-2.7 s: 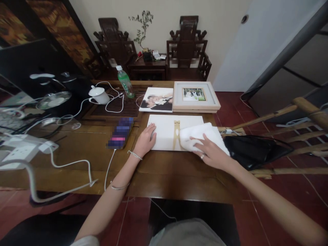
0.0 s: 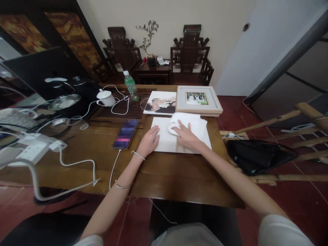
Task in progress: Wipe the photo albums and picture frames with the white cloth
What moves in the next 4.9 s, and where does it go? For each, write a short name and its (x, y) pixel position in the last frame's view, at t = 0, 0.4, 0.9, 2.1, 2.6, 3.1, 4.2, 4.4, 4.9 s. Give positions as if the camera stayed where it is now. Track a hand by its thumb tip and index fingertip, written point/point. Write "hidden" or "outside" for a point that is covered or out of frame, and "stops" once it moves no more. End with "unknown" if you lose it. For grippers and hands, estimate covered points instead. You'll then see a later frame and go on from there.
white cloth: (188, 126) (187, 152) (185, 121) (184, 124) (182, 151) (178, 125) (170, 121) (172, 121) (205, 137)
right hand: (182, 138)/(171, 131) (186, 171)/(172, 169) (183, 129)/(172, 127) (177, 133)/(168, 129) (174, 169)/(168, 167) (170, 135)/(163, 131) (160, 124)/(154, 122) (163, 124)/(157, 122) (206, 151)/(193, 149)

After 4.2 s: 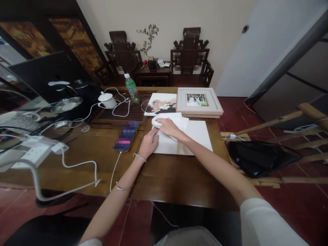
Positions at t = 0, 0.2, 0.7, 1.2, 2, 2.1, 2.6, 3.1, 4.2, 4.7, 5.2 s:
white cloth: (170, 122) (172, 123) (205, 138) (202, 139) (207, 152) (206, 150) (201, 123) (207, 154) (208, 151) (195, 129) (184, 147)
right hand: (160, 126)/(155, 124) (164, 126)/(157, 124) (206, 153)/(193, 151) (206, 154)/(192, 153) (214, 170)/(200, 172) (214, 168)/(200, 170) (203, 133)/(191, 130) (214, 173)/(199, 174) (211, 169)/(194, 167) (186, 138)/(177, 131) (183, 165)/(171, 164)

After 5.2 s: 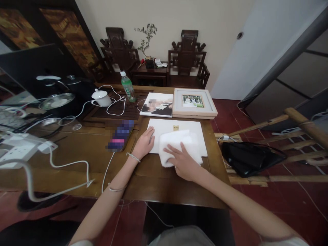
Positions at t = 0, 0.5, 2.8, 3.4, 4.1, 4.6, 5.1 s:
white cloth: (179, 147) (177, 128) (173, 147) (165, 124) (198, 139) (197, 132) (180, 149)
right hand: (178, 165)/(167, 164) (171, 140)/(164, 137) (167, 162)/(159, 163) (156, 128)/(149, 126) (197, 153)/(186, 149) (194, 143)/(183, 138) (179, 168)/(167, 167)

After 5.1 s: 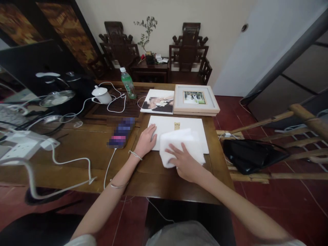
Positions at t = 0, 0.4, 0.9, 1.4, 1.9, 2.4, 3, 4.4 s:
white cloth: (181, 146) (209, 139) (198, 137) (206, 130) (203, 164) (230, 129) (209, 144) (206, 146)
black wedding photo board with white back: (177, 133) (177, 135) (174, 133) (186, 110) (189, 137) (169, 146) (151, 146) (146, 138)
left hand: (156, 135)/(158, 127) (155, 134)/(153, 125) (135, 121)/(144, 118) (139, 105)/(151, 95) (163, 153)/(166, 150) (153, 168)/(151, 157) (141, 170)/(137, 160) (143, 161)/(138, 152)
right hand: (180, 164)/(168, 164) (209, 153)/(197, 149) (183, 155)/(187, 150) (195, 139)/(199, 144) (204, 139)/(202, 134) (226, 135)/(232, 134) (195, 170)/(192, 163) (169, 102)/(163, 100)

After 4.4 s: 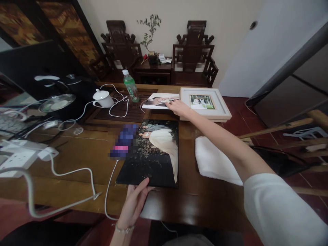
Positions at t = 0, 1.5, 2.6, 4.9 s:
black wedding photo board with white back: (151, 152) (155, 119) (163, 121) hidden
left hand: (148, 176)/(142, 164) (161, 117)/(162, 114) (162, 116)/(165, 121) unknown
right hand: (174, 107)/(167, 104) (171, 112)/(166, 108) (216, 173)/(207, 163) (214, 171)/(205, 170)

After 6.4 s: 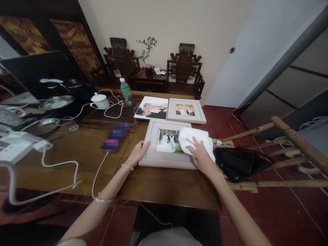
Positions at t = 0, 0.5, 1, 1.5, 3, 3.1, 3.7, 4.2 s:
white cloth: (196, 143) (196, 143) (171, 124) (187, 124) (194, 144) (194, 139) (195, 143) (194, 131)
left hand: (151, 142)/(149, 146) (150, 144)/(158, 134) (153, 142)/(158, 135) (150, 143)/(158, 136) (157, 144)/(158, 135) (157, 143)/(158, 136) (152, 141)/(158, 136) (150, 142)/(158, 135)
right hand: (200, 159)/(185, 149) (195, 158)/(183, 150) (171, 134)/(162, 132) (185, 132)/(176, 130) (192, 156)/(180, 147) (191, 150)/(181, 140) (190, 155)/(180, 146) (189, 142)/(181, 132)

